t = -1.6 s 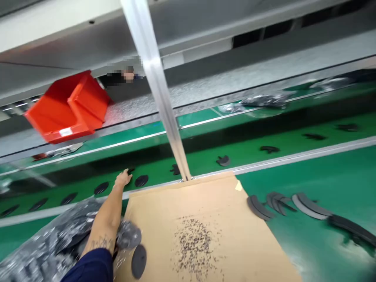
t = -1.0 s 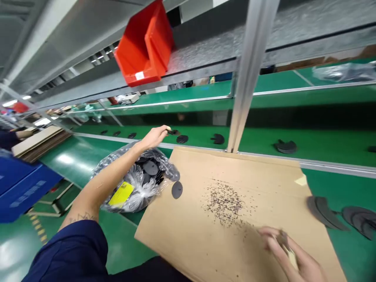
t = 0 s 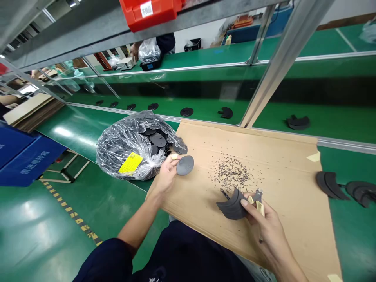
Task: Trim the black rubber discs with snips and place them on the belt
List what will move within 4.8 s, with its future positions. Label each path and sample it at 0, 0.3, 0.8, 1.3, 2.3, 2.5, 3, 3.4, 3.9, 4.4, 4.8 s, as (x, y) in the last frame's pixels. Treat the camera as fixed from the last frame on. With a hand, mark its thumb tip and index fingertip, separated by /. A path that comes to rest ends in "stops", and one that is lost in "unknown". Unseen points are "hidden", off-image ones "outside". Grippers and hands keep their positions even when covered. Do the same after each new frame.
metal snips with cream handles: (258, 204) (248, 198) (253, 207) (252, 208) (254, 238) (253, 238) (256, 234) (251, 229) (248, 228) (241, 216) (237, 216)
black oval rubber disc: (185, 165) (192, 175) (216, 199) (214, 199) (221, 221) (220, 220) (224, 221) (217, 228) (220, 215) (217, 213) (217, 217)
black crescent piece with stem: (232, 206) (224, 202) (229, 205) (227, 205) (230, 221) (230, 220) (231, 219) (221, 222) (222, 211) stops
left hand: (182, 162)/(184, 157) (189, 174)/(193, 171) (223, 196)/(225, 186) (222, 198)/(226, 185) (229, 220)/(238, 209) (229, 220)/(238, 209) (222, 217)/(235, 204) (225, 214)/(229, 218) (218, 208)/(231, 211) (223, 217)/(227, 204) (223, 218)/(228, 208)
right hand: (240, 197)/(242, 196) (233, 194)/(235, 194) (235, 200)/(237, 202) (232, 201)/(234, 202) (238, 223)/(232, 215) (236, 223)/(231, 216) (231, 220)/(232, 217) (228, 221)/(229, 212) (230, 217)/(231, 215) (246, 211)/(240, 210) (241, 208)/(239, 211)

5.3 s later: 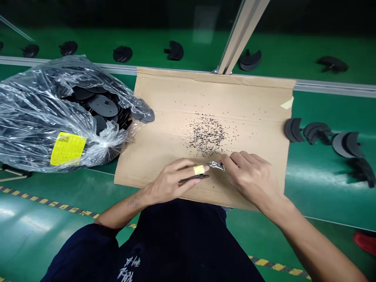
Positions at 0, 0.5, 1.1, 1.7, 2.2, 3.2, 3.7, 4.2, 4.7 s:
metal snips with cream handles: (218, 166) (224, 172) (217, 171) (213, 176) (215, 169) (254, 163) (266, 174) (279, 185) (218, 178)
black oval rubber disc: (193, 179) (199, 162) (199, 176) (199, 180) (202, 179) (197, 83) (176, 58) stops
black crescent piece with stem: (196, 178) (202, 162) (198, 173) (197, 178) (202, 178) (197, 81) (176, 58) stops
black crescent piece with stem: (175, 51) (175, 51) (175, 51) (175, 51) (175, 51) (175, 51) (179, 35) (186, 13) (182, 222)
left hand: (200, 179)/(209, 166) (198, 165)/(197, 158) (196, 175)/(203, 168) (198, 181)/(202, 172) (197, 180)/(208, 169) (194, 75)/(197, 77) (183, 43)/(179, 37) (184, 37)/(180, 34) (183, 181)/(191, 177)
right hand: (231, 159)/(225, 162) (213, 165)/(212, 161) (227, 161)/(217, 162) (222, 161)/(218, 167) (226, 161)/(219, 165) (243, 156)/(240, 153) unknown

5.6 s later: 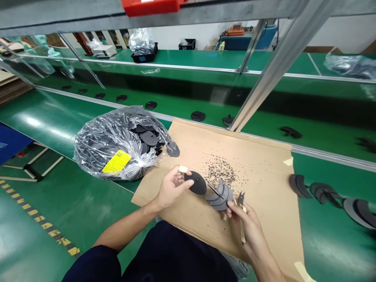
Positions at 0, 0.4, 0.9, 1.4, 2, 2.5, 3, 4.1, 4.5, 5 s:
metal snips with cream handles: (241, 210) (240, 212) (241, 210) (217, 228) (242, 211) (229, 210) (227, 210) (234, 228) (236, 222) (239, 226)
black crescent piece with stem: (220, 197) (219, 198) (219, 197) (207, 200) (225, 202) (218, 202) (213, 204) (214, 214) (215, 211) (210, 227)
black oval rubber disc: (196, 183) (204, 185) (193, 178) (198, 193) (194, 189) (208, 200) (204, 198) (208, 211) (209, 210) (208, 228)
left hand: (193, 180)/(190, 171) (204, 183)/(196, 178) (194, 177)/(193, 169) (204, 188)/(204, 191) (198, 191)/(195, 175) (208, 200)/(213, 184) (207, 196)/(208, 185) (215, 215)/(225, 202) (215, 218)/(224, 206) (216, 222)/(214, 219)
right hand: (227, 197)/(230, 202) (226, 199)/(228, 203) (227, 202)/(229, 206) (216, 214)/(210, 209) (225, 199)/(225, 197) (214, 199)/(217, 205) (212, 202)/(215, 208) (220, 214)/(216, 208) (219, 212)/(221, 211) (217, 221)/(218, 215)

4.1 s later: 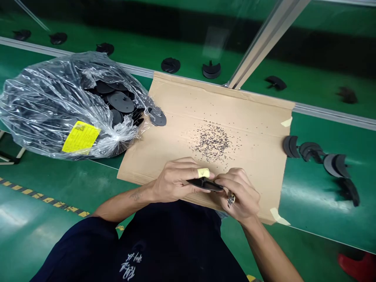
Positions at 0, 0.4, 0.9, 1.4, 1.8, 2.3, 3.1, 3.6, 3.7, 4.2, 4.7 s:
metal snips with cream handles: (230, 198) (233, 191) (236, 197) (236, 173) (248, 166) (248, 170) (223, 185) (219, 163) (219, 160) (227, 159) (232, 174)
black crescent piece with stem: (209, 186) (210, 183) (205, 198) (204, 167) (218, 202) (212, 198) (196, 176) (196, 159) (195, 158) (209, 158) (203, 166)
black oval rubber disc: (201, 184) (203, 183) (202, 200) (203, 167) (217, 204) (212, 200) (195, 178) (194, 160) (194, 158) (207, 158) (203, 167)
left hand: (211, 188)/(223, 175) (210, 193)/(220, 177) (211, 195)/(208, 191) (209, 168)/(206, 160) (224, 211)/(230, 203) (215, 204)/(221, 194) (199, 183)/(206, 170) (202, 161)/(205, 154) (201, 161)/(208, 153) (209, 159)/(202, 150) (204, 168)/(202, 163)
right hand: (215, 184)/(212, 180) (215, 182)/(216, 182) (212, 193)/(214, 187) (230, 159)/(225, 164) (242, 163)/(239, 155) (226, 178)/(248, 150) (222, 190)/(217, 173) (219, 166)/(215, 156) (219, 163)/(216, 153) (216, 164)/(221, 151) (223, 180)/(225, 161)

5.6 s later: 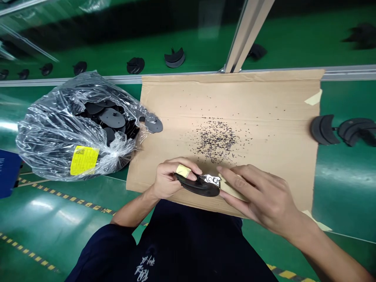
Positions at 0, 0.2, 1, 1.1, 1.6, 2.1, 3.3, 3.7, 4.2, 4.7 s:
metal snips with cream handles: (223, 185) (223, 185) (221, 185) (222, 184) (225, 174) (243, 170) (271, 179) (250, 152) (239, 171) (233, 174)
black crescent piece with stem: (199, 183) (199, 183) (199, 182) (199, 181) (201, 183) (217, 168) (181, 57) stops
black oval rubber disc: (197, 185) (198, 186) (198, 184) (198, 184) (199, 184) (214, 168) (181, 57) stops
black crescent piece with stem: (175, 59) (175, 59) (175, 59) (175, 59) (175, 59) (175, 59) (167, 56) (195, 116) (198, 201) (203, 204)
left hand: (197, 182)/(196, 179) (198, 181)/(197, 180) (198, 184)/(197, 179) (198, 185)/(197, 179) (202, 183)/(204, 179) (218, 174)/(217, 167) (179, 42)/(174, 39) (194, 108)/(196, 97) (154, 125)/(159, 127) (177, 156)/(175, 143)
right hand: (223, 185)/(220, 169) (224, 184)/(218, 171) (222, 183)/(216, 169) (222, 184)/(217, 169) (226, 174)/(223, 162) (226, 171)/(236, 160) (264, 178)/(261, 166) (230, 156)/(227, 140) (219, 174)/(224, 165) (213, 176)/(219, 169)

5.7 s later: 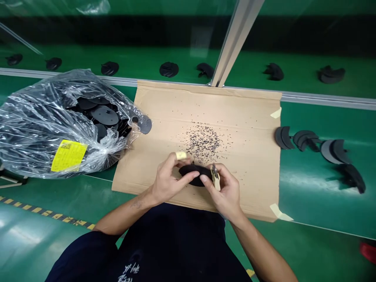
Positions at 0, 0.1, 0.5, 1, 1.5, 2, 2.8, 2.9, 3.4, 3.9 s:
metal snips with cream handles: (216, 177) (219, 184) (219, 195) (222, 191) (213, 195) (217, 183) (215, 180) (217, 178) (223, 168) (195, 192)
black crescent piece with stem: (200, 175) (201, 178) (200, 184) (196, 184) (187, 196) (190, 172) (193, 177) (193, 176) (195, 164) (193, 170)
black oval rubber disc: (192, 172) (193, 176) (196, 184) (193, 186) (187, 199) (192, 175) (193, 180) (192, 180) (193, 166) (192, 171)
left hand: (198, 172)/(192, 157) (201, 176)/(199, 161) (201, 186)/(211, 174) (188, 179)/(207, 177) (197, 194)/(197, 189) (197, 181)/(201, 169) (193, 182)/(200, 171) (193, 181)/(201, 170) (194, 167)/(201, 160) (190, 171)/(193, 164)
right hand: (201, 173)/(206, 173) (203, 177)/(206, 176) (206, 187)/(207, 185) (202, 184)/(207, 184) (201, 188)/(202, 188) (211, 178)/(209, 172) (219, 175)/(214, 175) (219, 174)/(215, 173) (219, 167)/(218, 163) (203, 179)/(198, 180)

